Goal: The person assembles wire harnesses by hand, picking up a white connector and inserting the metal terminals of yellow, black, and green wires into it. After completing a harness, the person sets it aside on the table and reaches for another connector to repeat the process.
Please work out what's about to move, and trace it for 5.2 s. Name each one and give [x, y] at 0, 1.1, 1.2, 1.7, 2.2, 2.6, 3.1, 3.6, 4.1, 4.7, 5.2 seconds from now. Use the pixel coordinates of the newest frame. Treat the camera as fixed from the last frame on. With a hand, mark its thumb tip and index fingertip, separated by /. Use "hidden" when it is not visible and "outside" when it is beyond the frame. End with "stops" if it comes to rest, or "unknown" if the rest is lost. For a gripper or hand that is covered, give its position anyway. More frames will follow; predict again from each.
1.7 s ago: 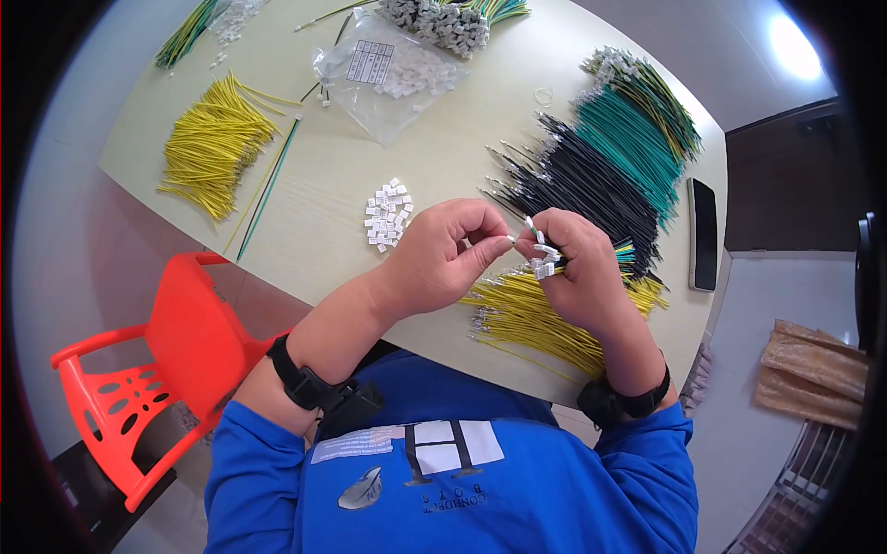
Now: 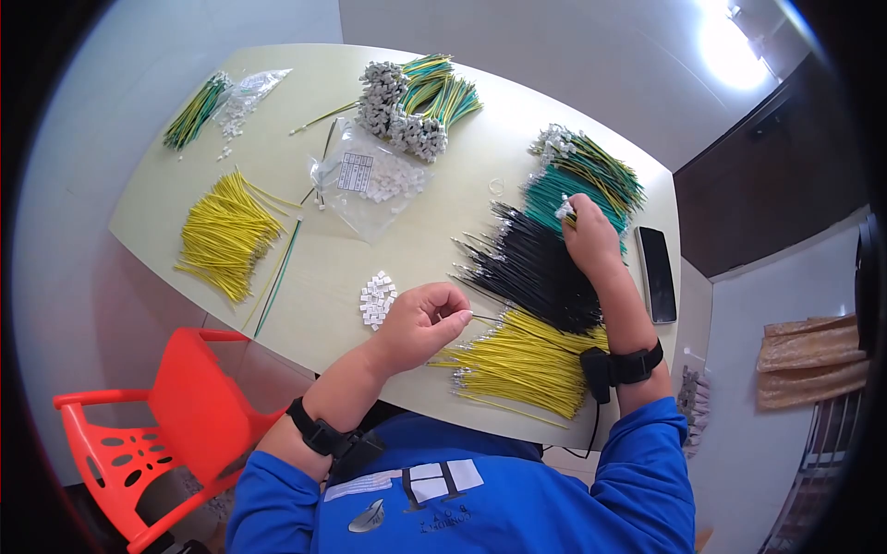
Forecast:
bundle of wire harnesses with white connectors: [570, 215] [525, 321] [525, 323] [522, 322] [518, 322] [517, 326] [517, 323] [512, 329] [514, 321] [514, 323] [538, 296]
white connector with yellow and black wires: [471, 314] [471, 310] [472, 310] [476, 310] [476, 311] [478, 314] [477, 315] [478, 318] [477, 314] [477, 316] [510, 278]
right hand: [561, 220]/[569, 211] [496, 318]/[505, 312] [496, 318]/[504, 312] [494, 319]/[505, 312] [501, 328]/[501, 314] [491, 321]/[502, 315] [507, 330]/[498, 315] [504, 330]/[494, 318] [500, 322]/[496, 310] [500, 323]/[493, 311] [520, 300]/[521, 285]

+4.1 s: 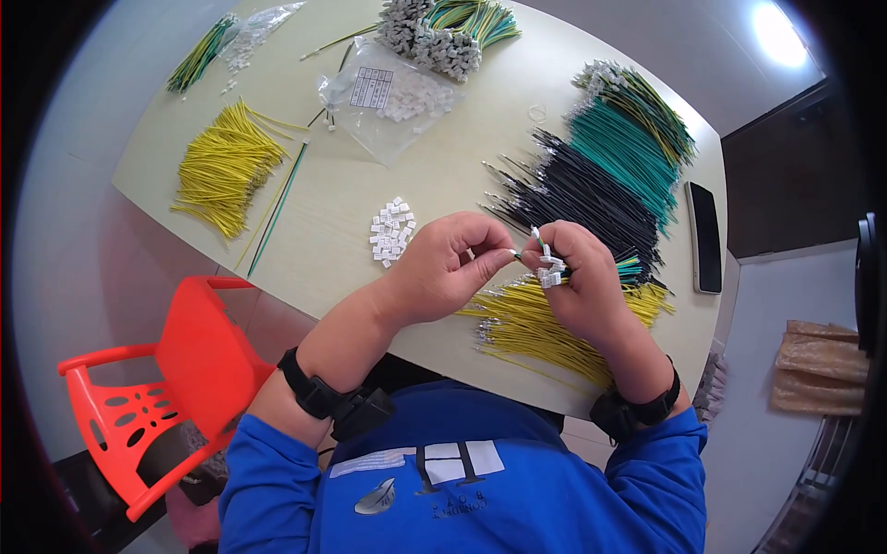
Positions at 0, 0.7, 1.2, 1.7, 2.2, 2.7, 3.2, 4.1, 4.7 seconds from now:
bundle of wire harnesses with white connectors: [559, 266] [559, 268] [592, 234] [688, 150] [685, 67] [642, 80] hidden hidden hidden
white connector with yellow and black wires: [513, 253] [513, 256] [559, 209] hidden hidden hidden hidden hidden hidden
left hand: [505, 257]/[507, 254] [505, 260]/[506, 259] [498, 251]/[498, 249] [501, 252]/[499, 249] [505, 245]/[499, 248] [499, 248]/[499, 248] [453, 202]/[452, 195] [420, 235]/[414, 230] [466, 249]/[460, 241]
right hand: [541, 265]/[537, 249] [540, 267]/[534, 250] [570, 238]/[572, 219] [657, 131]/[657, 130] [669, 60]/[678, 54] [642, 89]/[648, 75] [555, 273]/[560, 268] [579, 253]/[579, 250] [549, 264]/[551, 261]

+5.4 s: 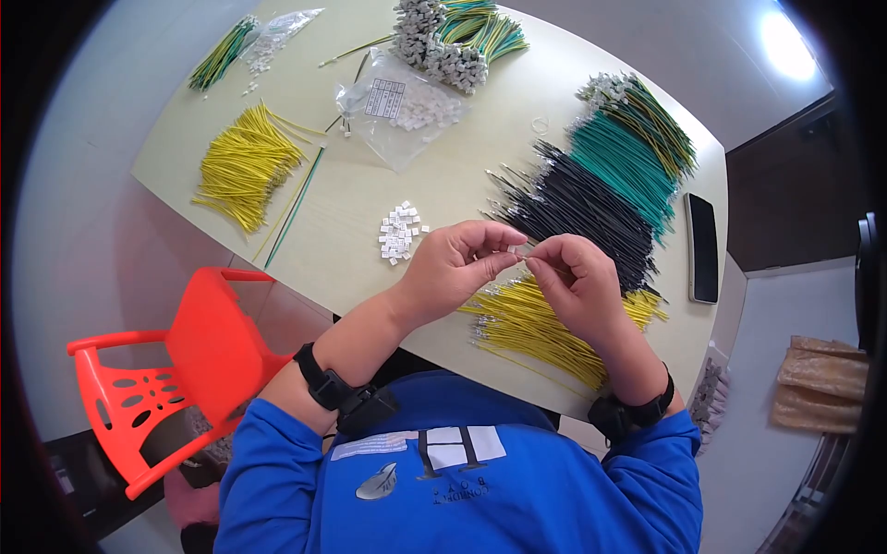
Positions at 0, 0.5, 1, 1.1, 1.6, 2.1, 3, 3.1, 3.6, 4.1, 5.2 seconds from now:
small white connector: [520, 251] [520, 257] [519, 261] [519, 262] [519, 268] [518, 264] [518, 266] [517, 267] [516, 270] [518, 266] [513, 264]
left hand: [512, 263]/[521, 243] [512, 268]/[518, 252] [512, 273]/[519, 256] [511, 273]/[518, 256] [512, 280]/[521, 261] [508, 271]/[512, 260] [509, 270]/[513, 263] [508, 272]/[511, 265] [509, 274]/[507, 270] [508, 271]/[510, 263] [508, 271]/[507, 262]
right hand: [532, 263]/[536, 260] [534, 267]/[541, 265] [532, 267]/[539, 264] [533, 266]/[540, 264] [527, 272]/[535, 270] [532, 269]/[533, 264] [527, 276]/[534, 275] [527, 277]/[533, 277] [524, 277]/[531, 280] [528, 274]/[532, 275] [580, 196]/[588, 193]

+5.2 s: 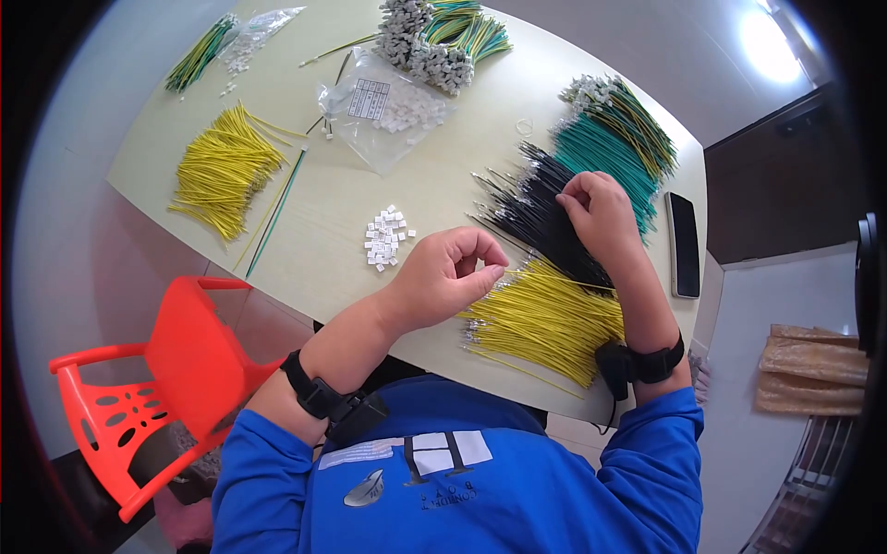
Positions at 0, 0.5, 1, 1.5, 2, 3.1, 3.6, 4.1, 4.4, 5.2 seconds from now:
black wire: [561, 201] [570, 206] [549, 270] [549, 272] [545, 278] [548, 275] [541, 280] [539, 281] [544, 276] [546, 278]
right hand: [566, 198]/[574, 194] [571, 207]/[568, 199] [530, 267]/[535, 265] [527, 269]/[532, 267] [520, 273]/[527, 272] [524, 274]/[528, 273] [516, 276]/[522, 277] [514, 276]/[519, 277] [519, 272]/[524, 270] [584, 166]/[590, 165]

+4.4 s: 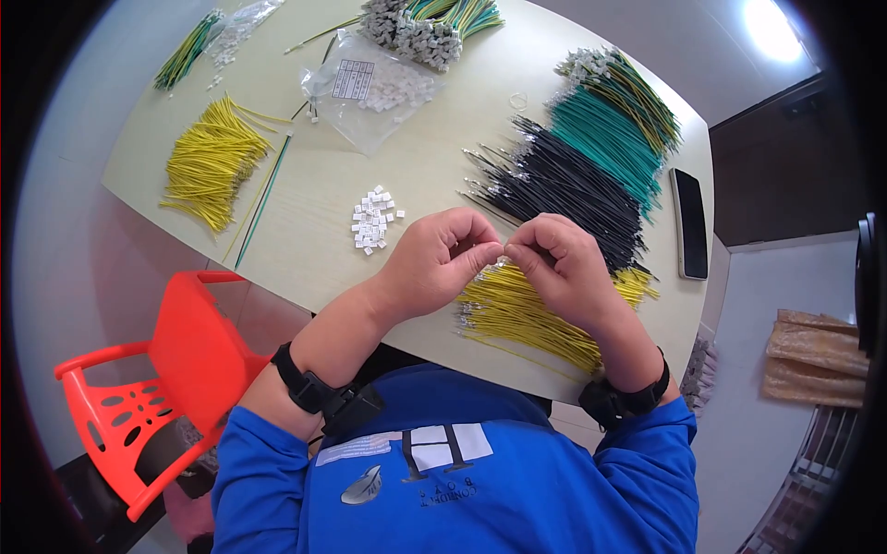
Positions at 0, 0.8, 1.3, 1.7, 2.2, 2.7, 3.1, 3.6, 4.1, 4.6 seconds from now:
yellow wire: hidden [550, 260] [550, 260] [550, 260] [537, 251] [520, 247] hidden hidden hidden hidden
black wire: [541, 255] [544, 257] [544, 257] [544, 257] [535, 248] [520, 245] [508, 247] [507, 252] hidden hidden
green wire: hidden hidden [583, 139] [585, 138] [561, 218] [549, 245] [544, 253] [544, 256] stops
right hand: [514, 251]/[519, 249] [583, 141]/[589, 139] [584, 139]/[588, 134] [588, 136]/[591, 130] [551, 220]/[554, 216] [531, 246]/[533, 241] [518, 251]/[524, 248] [517, 254]/[526, 251] [515, 255]/[521, 256] [510, 258]/[517, 258]

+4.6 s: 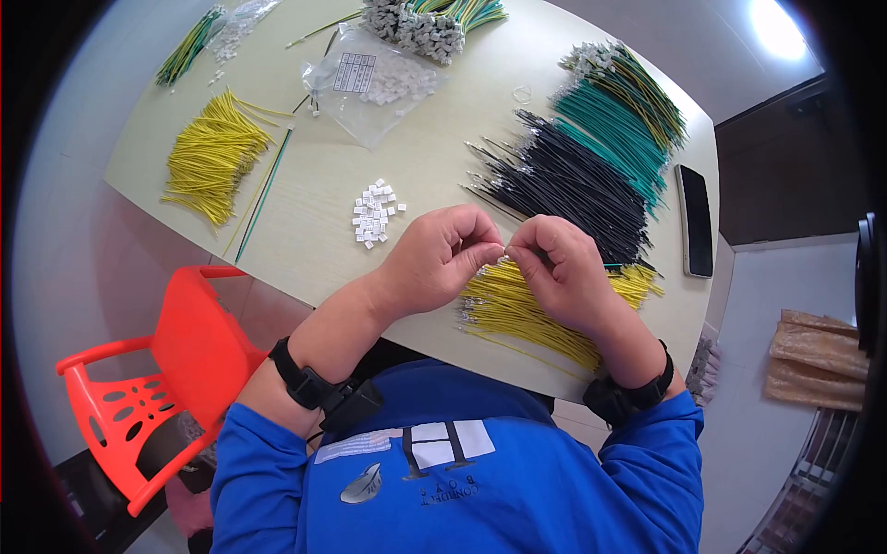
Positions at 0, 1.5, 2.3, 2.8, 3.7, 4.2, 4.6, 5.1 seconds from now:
small white connector: [503, 249] [539, 226] [536, 227] [544, 230] [533, 234] [526, 239] [526, 231] [517, 235]
yellow wire: hidden [559, 237] [556, 236] [561, 240] [552, 242] [544, 247] [542, 239] [533, 242]
black wire: hidden [559, 235] [556, 234] [561, 239] [552, 241] [544, 246] [542, 237] [533, 241]
green wire: [543, 256] [559, 234] [556, 233] [561, 237] [552, 239] [544, 245] [542, 236] [533, 241]
small white connector: hidden hidden [503, 216] [509, 225] [508, 233] stops
yellow wire: hidden hidden [541, 245] [530, 236] [524, 240] [520, 242] [519, 239] [512, 242]
left hand: [496, 252]/[491, 249] [411, 208]/[405, 200] [491, 228]/[498, 216] [493, 235]/[503, 223] [500, 238]/[503, 225] [497, 246]/[501, 234] [502, 242]/[502, 234] [502, 244]/[498, 243]
right hand: [513, 252]/[520, 253] [547, 249]/[556, 240] [545, 247]/[551, 236] [533, 239]/[539, 235] [527, 241]/[533, 239] [521, 245]/[529, 242] stops

